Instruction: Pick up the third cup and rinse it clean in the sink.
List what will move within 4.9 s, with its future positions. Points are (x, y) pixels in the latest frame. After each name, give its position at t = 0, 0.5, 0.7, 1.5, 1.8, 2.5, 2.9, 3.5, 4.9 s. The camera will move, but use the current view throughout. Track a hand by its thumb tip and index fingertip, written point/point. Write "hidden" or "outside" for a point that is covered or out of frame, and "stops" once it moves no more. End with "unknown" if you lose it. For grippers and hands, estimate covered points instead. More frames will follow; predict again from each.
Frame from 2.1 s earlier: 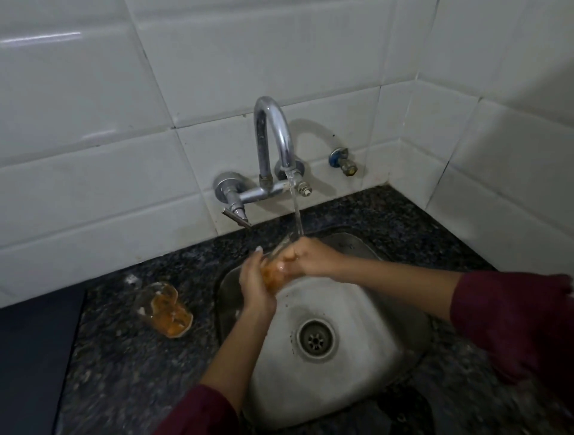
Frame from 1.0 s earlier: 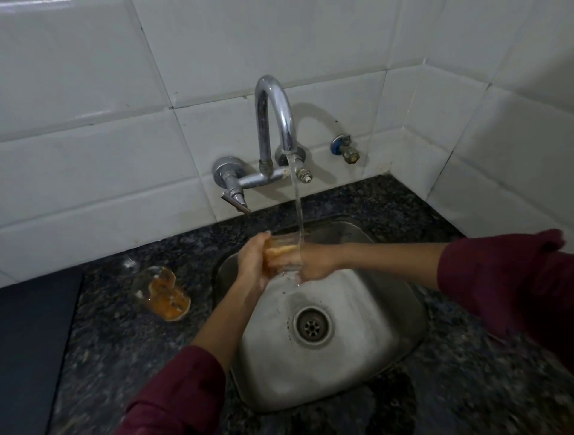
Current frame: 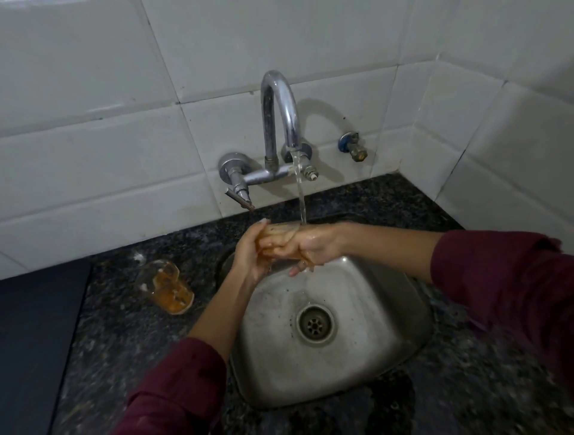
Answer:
clear drinking glass: (280, 242) (279, 249) (284, 254) (292, 304) (293, 305) (297, 270) (300, 272) (298, 269) (305, 283)
left hand: (270, 224)/(276, 226) (272, 230)/(283, 234) (273, 234)/(283, 238) (291, 270)/(322, 296) (296, 277)/(320, 303) (318, 283)/(302, 259) (321, 282)/(307, 255) (321, 277)/(304, 249) (299, 251)/(318, 266)
right hand: (273, 260)/(254, 250) (297, 270)/(274, 266) (299, 278)/(270, 270) (306, 294)/(303, 284) (304, 291)/(300, 280) (303, 255)/(299, 260) (306, 245)/(298, 249) (305, 242)/(298, 244) (316, 258)/(311, 251)

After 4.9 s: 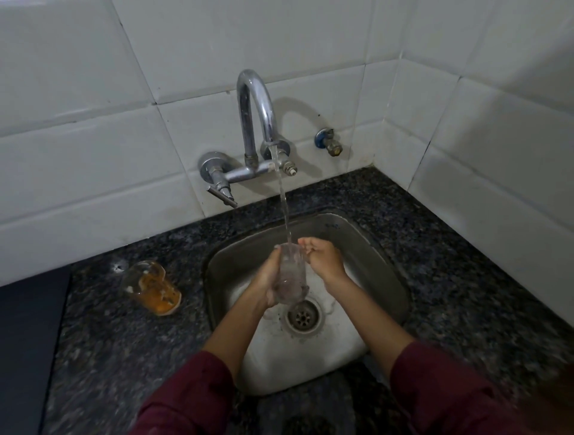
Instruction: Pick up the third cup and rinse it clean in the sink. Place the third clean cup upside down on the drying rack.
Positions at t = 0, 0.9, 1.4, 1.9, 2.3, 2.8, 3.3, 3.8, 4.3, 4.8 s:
clear drinking glass: (291, 274) (287, 244) (286, 253) (292, 263) (307, 249) (322, 262) (293, 277) (83, 283) outside outside
left hand: (284, 243)/(302, 256) (271, 209)/(282, 226) (262, 223)/(280, 232) (299, 247)/(291, 239) (242, 198)/(217, 195) (236, 213)/(220, 193) (307, 302)/(286, 267) (129, 311)/(111, 288) outside outside
right hand: (300, 249)/(295, 243) (278, 275)/(284, 216) (280, 241)/(282, 226) (281, 286)/(291, 247) (310, 277)/(316, 241) (319, 274)/(322, 237) (278, 293)/(292, 238) (115, 274)/(140, 232) outside outside

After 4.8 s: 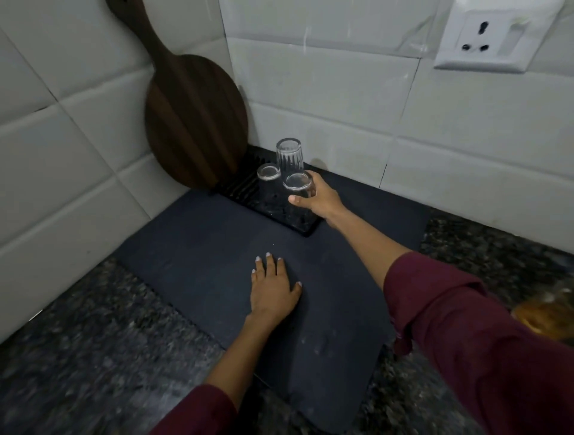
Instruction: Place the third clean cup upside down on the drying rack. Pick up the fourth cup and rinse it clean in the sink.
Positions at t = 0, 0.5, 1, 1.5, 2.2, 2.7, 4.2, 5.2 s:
clear drinking glass: (298, 198) (340, 205) hidden hidden hidden hidden hidden hidden
clear drinking glass: (547, 314) (547, 314) (557, 306) outside outside outside outside outside
left hand: (298, 277)/(277, 253) (496, 322)/(472, 271) outside/(548, 281) outside outside outside outside outside
right hand: (285, 198)/(303, 173) (533, 274)/(530, 261) outside outside outside outside outside outside

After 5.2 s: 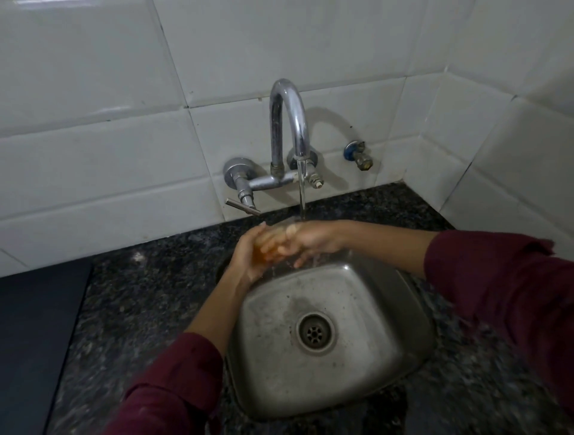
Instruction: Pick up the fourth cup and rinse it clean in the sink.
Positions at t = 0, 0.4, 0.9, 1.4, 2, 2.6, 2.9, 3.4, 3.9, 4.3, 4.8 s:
clear drinking glass: (280, 241) (277, 247) (282, 246) (302, 277) (303, 280) (294, 248) (294, 252) (296, 253) (298, 243) (299, 255) (310, 277)
left hand: (268, 223)/(276, 229) (271, 230)/(281, 234) (272, 237)/(289, 242) (301, 240)/(328, 262) (309, 255)/(325, 268) (317, 248)/(298, 229) (314, 260)/(304, 234) (313, 264)/(304, 230) (320, 244)/(297, 217) (314, 247)/(306, 224) (296, 247)/(324, 267)
right hand: (281, 258)/(264, 259) (294, 263)/(279, 257) (294, 254)/(281, 249) (289, 247)/(297, 253) (305, 246)/(299, 256) (292, 227)/(290, 227) (300, 226)/(297, 224) (304, 228)/(299, 225) (303, 219)/(298, 218) (301, 216)/(298, 216) (325, 251)/(319, 244)

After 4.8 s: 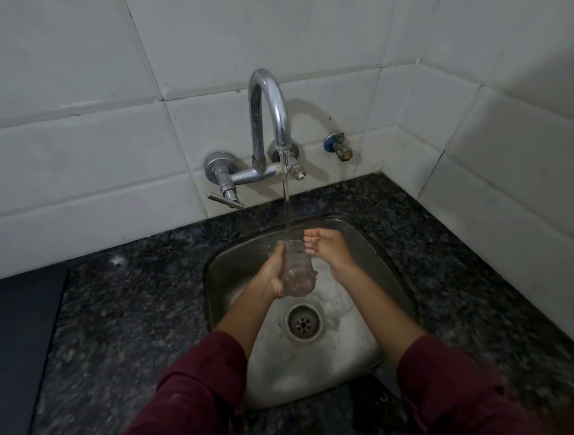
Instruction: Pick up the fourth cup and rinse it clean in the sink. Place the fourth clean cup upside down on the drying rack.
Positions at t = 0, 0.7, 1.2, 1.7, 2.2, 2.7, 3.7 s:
clear drinking glass: (297, 267) (288, 251) (299, 246) (301, 247) (312, 241) (275, 270) outside
left hand: (282, 239)/(311, 257) (288, 241)/(278, 228) (241, 198)/(205, 189) (236, 199)/(215, 186) (252, 234)/(220, 204) (295, 290)/(271, 267) outside
right hand: (311, 241)/(304, 235) (279, 271)/(286, 245) (295, 267)/(305, 233) (302, 258)/(311, 229) (304, 253)/(313, 200) (262, 284)/(275, 230) outside

